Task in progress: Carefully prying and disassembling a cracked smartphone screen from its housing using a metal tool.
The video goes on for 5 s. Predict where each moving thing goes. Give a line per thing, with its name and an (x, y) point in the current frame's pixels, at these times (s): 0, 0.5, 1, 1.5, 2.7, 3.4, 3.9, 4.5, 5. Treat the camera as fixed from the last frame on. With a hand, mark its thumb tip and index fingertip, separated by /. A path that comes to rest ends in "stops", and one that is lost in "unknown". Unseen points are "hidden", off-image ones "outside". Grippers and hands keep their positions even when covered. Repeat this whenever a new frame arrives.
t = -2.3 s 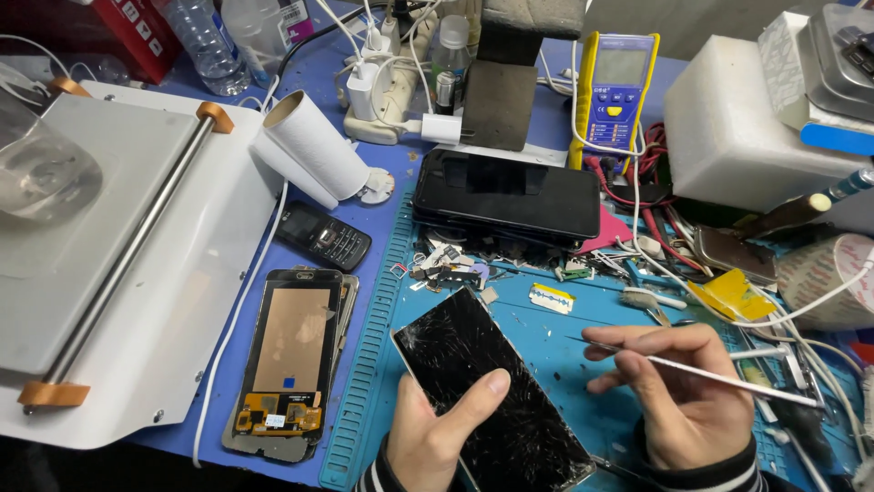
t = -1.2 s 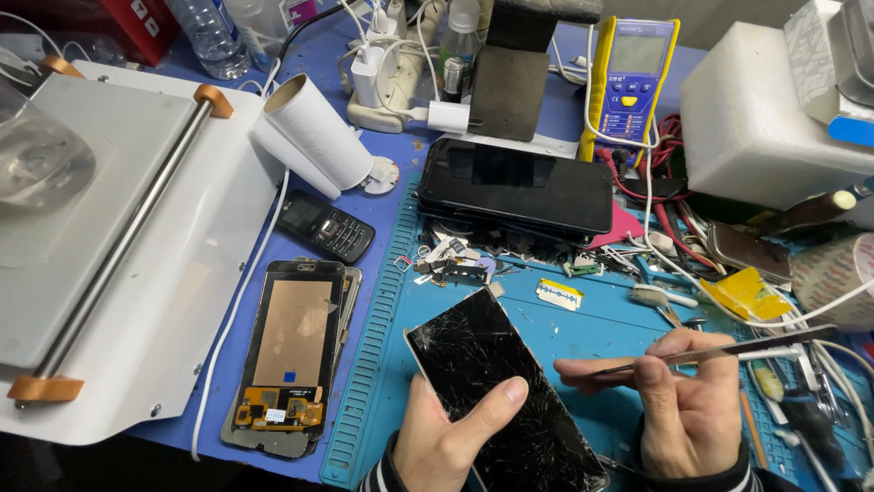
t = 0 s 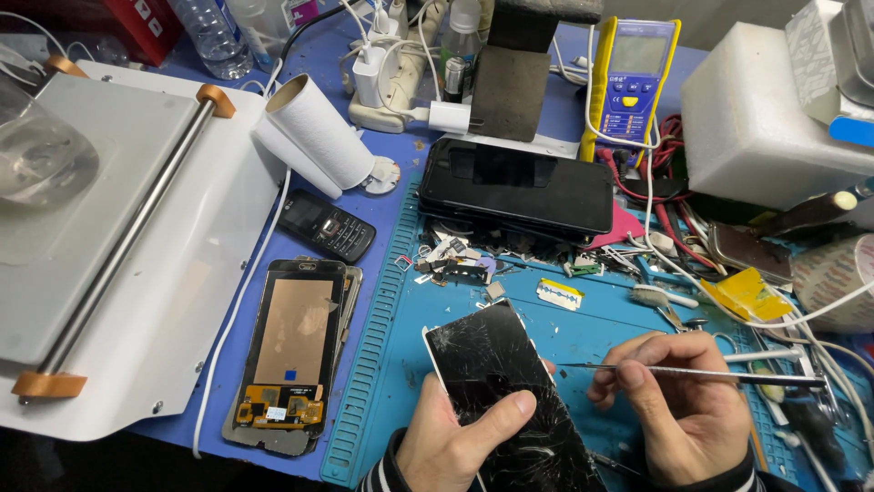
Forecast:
cracked smartphone screen: (513, 413) (515, 414) (515, 414) (515, 413) (502, 397) (504, 395) (511, 402) (453, 374) (456, 377)
metal scalpel: (691, 373) (690, 374) (690, 376) (689, 374) (662, 351) (664, 351) (668, 349) (659, 366) (666, 359)
left hand: (524, 407)/(538, 369) (526, 406)/(538, 372) (526, 408)/(538, 373) (523, 405)/(538, 370) (516, 395)/(516, 367) (521, 397)/(519, 369) (523, 396)/(523, 366) (446, 364)/(430, 312) (450, 361)/(440, 317)
right hand: (629, 371)/(643, 359) (629, 371)/(643, 359) (630, 373)/(642, 358) (627, 373)/(641, 358) (629, 346)/(645, 344) (627, 349)/(644, 344) (648, 345)/(651, 337) (577, 354)/(601, 357) (583, 350)/(603, 362)

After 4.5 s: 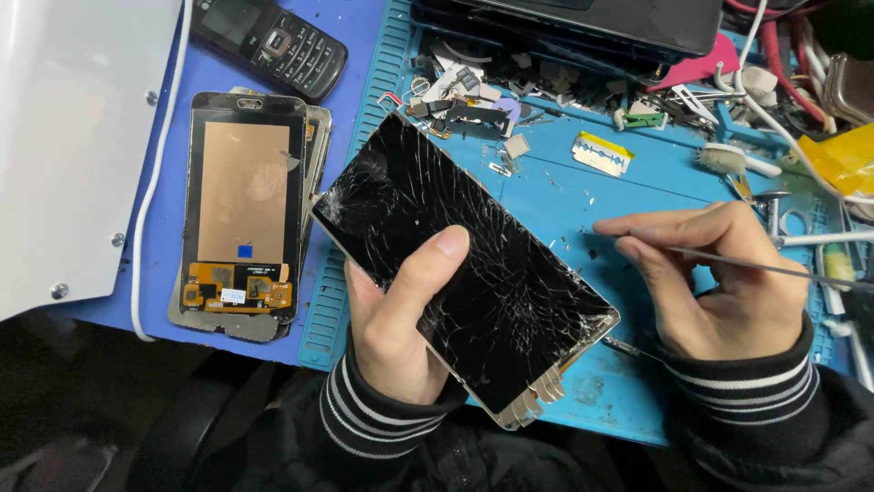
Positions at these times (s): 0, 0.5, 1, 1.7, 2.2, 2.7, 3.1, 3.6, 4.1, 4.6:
cracked smartphone screen: (464, 269) (469, 273) (503, 286) (544, 310) stops
metal scalpel: (751, 265) (763, 255) (786, 244) (761, 242) (760, 246) (769, 246) (769, 242) (780, 238) (771, 240) (766, 243)
left hand: (455, 255)/(432, 179) (461, 252)/(448, 187) (514, 273)/(511, 237) (561, 302)/(568, 286) (565, 303)/(572, 282) (565, 301)/(566, 289) (567, 302)/(568, 281) (567, 306)/(568, 286) (569, 307)/(571, 295) (568, 308)/(565, 305)
right hand: (628, 240)/(665, 247) (638, 236)/(663, 253) (778, 230)/(780, 220) (715, 231)/(724, 228) (706, 237)/(726, 235) (711, 233)/(728, 235) (710, 235)/(730, 229) (733, 222)/(745, 218) (718, 229)/(727, 225) (715, 236)/(726, 229)

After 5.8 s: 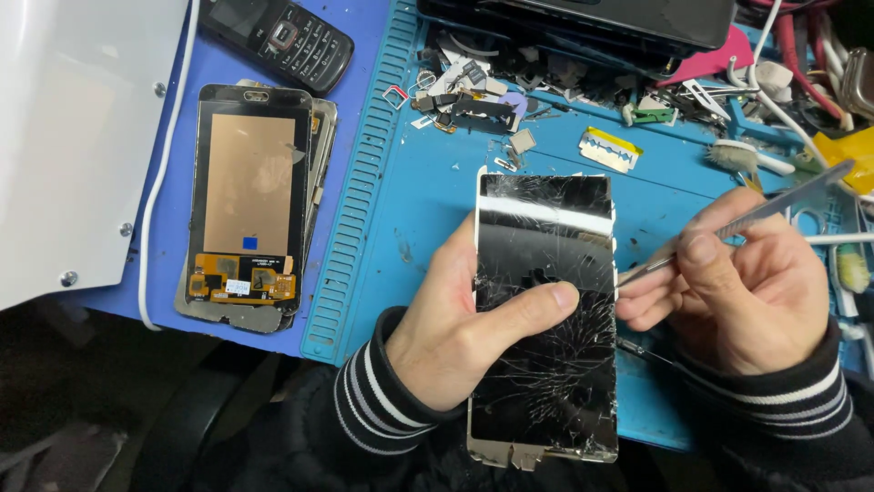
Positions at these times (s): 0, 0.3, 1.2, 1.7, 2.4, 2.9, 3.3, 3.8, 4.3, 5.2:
metal scalpel: (735, 225) (726, 220) (742, 218) (741, 230) (737, 226) (735, 225) (732, 223) (751, 235) (761, 230) (754, 243)
right hand: (700, 238)/(692, 243) (695, 238)/(684, 240) (694, 229)/(691, 228) (690, 230)/(704, 223) (696, 235)/(700, 220) (694, 235)/(695, 224) (674, 243)/(677, 235) (716, 229)/(724, 229) (728, 226)/(734, 220) (707, 233)/(726, 228)

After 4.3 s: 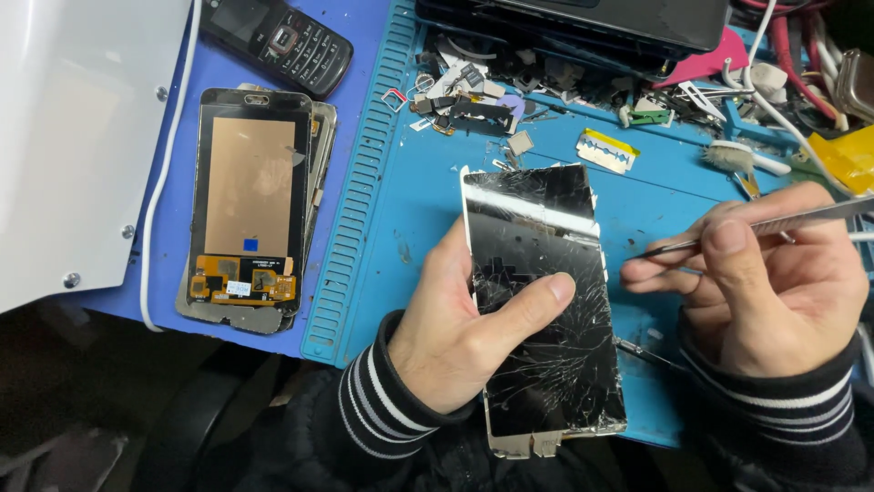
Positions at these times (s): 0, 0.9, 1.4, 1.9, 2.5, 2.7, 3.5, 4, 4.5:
metal scalpel: (762, 228) (754, 241) (758, 228) (753, 228) (755, 229) (756, 230) (759, 237) (758, 232) (756, 245)
left hand: (557, 291)/(561, 231) (562, 291)/(567, 222) (575, 305)/(581, 229) (573, 302)/(580, 231) (574, 305)/(578, 232) (574, 304)/(579, 233) (573, 304)/(577, 230) (575, 309)/(582, 255) (570, 303)/(580, 256)
right hand: (729, 224)/(734, 219) (707, 231)/(726, 226) (716, 218)/(717, 219) (707, 226)/(713, 221) (707, 225)/(713, 222) (707, 229)/(715, 220) (712, 235)/(731, 220) (710, 238)/(720, 225) (710, 248)/(743, 221)

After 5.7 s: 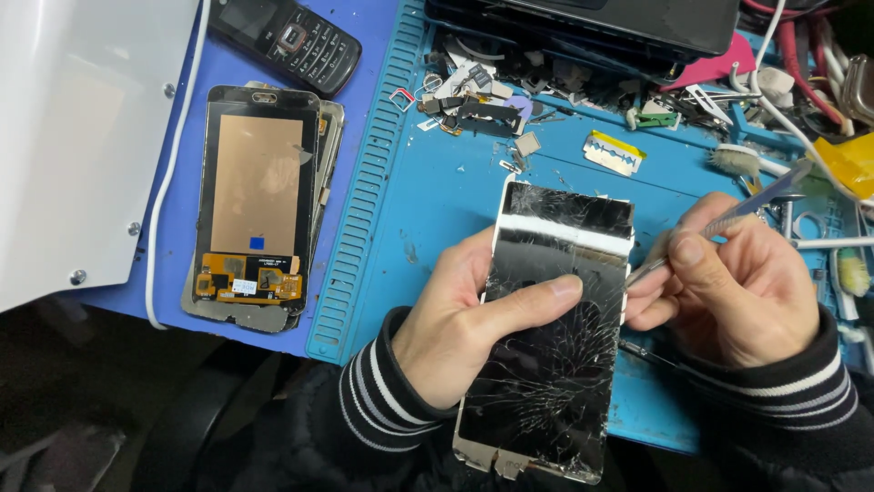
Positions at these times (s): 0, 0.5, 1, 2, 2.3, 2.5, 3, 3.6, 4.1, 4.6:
cracked smartphone screen: (550, 328) (548, 318) (550, 327) (552, 323) (552, 329) (546, 330) (532, 302) (482, 272) (490, 278) (497, 289)
metal scalpel: (720, 221) (745, 233) (724, 221) (732, 215) (740, 219) (756, 231) (783, 230) (723, 307) (700, 304) (812, 268)
left hand: (563, 296)/(585, 258) (568, 300)/(586, 250) (566, 300)/(584, 255) (571, 307)/(591, 255) (569, 303)/(587, 257) (561, 296)/(579, 255) (549, 277)/(560, 225) (470, 236)/(481, 197) (481, 240)/(498, 191) (490, 249)/(504, 213)
right hand: (692, 245)/(677, 253) (685, 244)/(689, 238) (684, 250)/(677, 245) (678, 247)/(669, 246) (689, 251)/(685, 238) (684, 258)/(682, 254) (761, 218)/(768, 208) (607, 268)/(630, 262) (602, 273)/(625, 272) (679, 263)/(652, 267)

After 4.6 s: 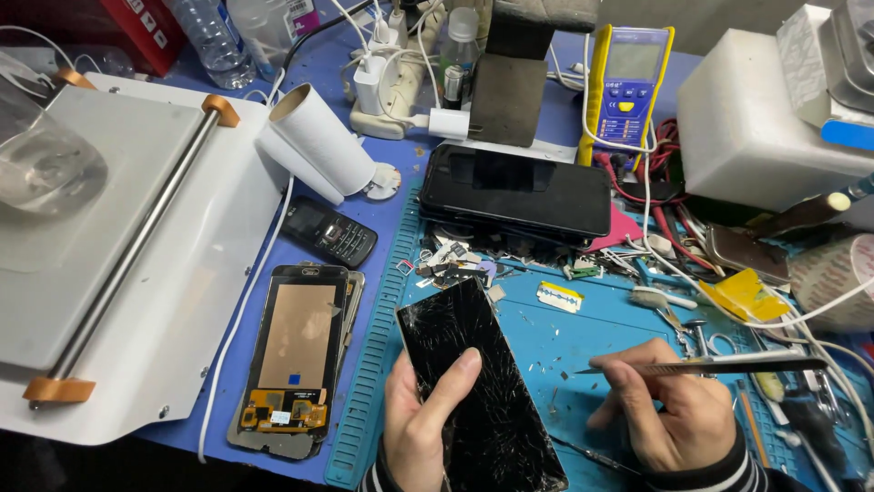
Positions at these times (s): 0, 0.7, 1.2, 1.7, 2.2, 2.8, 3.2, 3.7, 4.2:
cracked smartphone screen: (478, 394) (485, 400) (484, 400) (508, 414) (511, 407) (502, 394) stops
metal scalpel: (702, 366) (665, 358) (661, 359) (679, 347) (679, 350) (654, 352) stops
left hand: (469, 363)/(478, 338) (479, 367)/(491, 332) (479, 366)/(490, 342) (513, 389)/(519, 357) (519, 386)/(517, 354) (511, 382)/(511, 344) stops
right hand: (615, 370)/(600, 376) (600, 375)/(592, 379) (590, 383)/(591, 377) (630, 361)/(627, 347) (639, 354)/(639, 332) (629, 355)/(632, 345) (632, 356)/(636, 338) (629, 352)/(633, 338) (626, 357)/(630, 344)

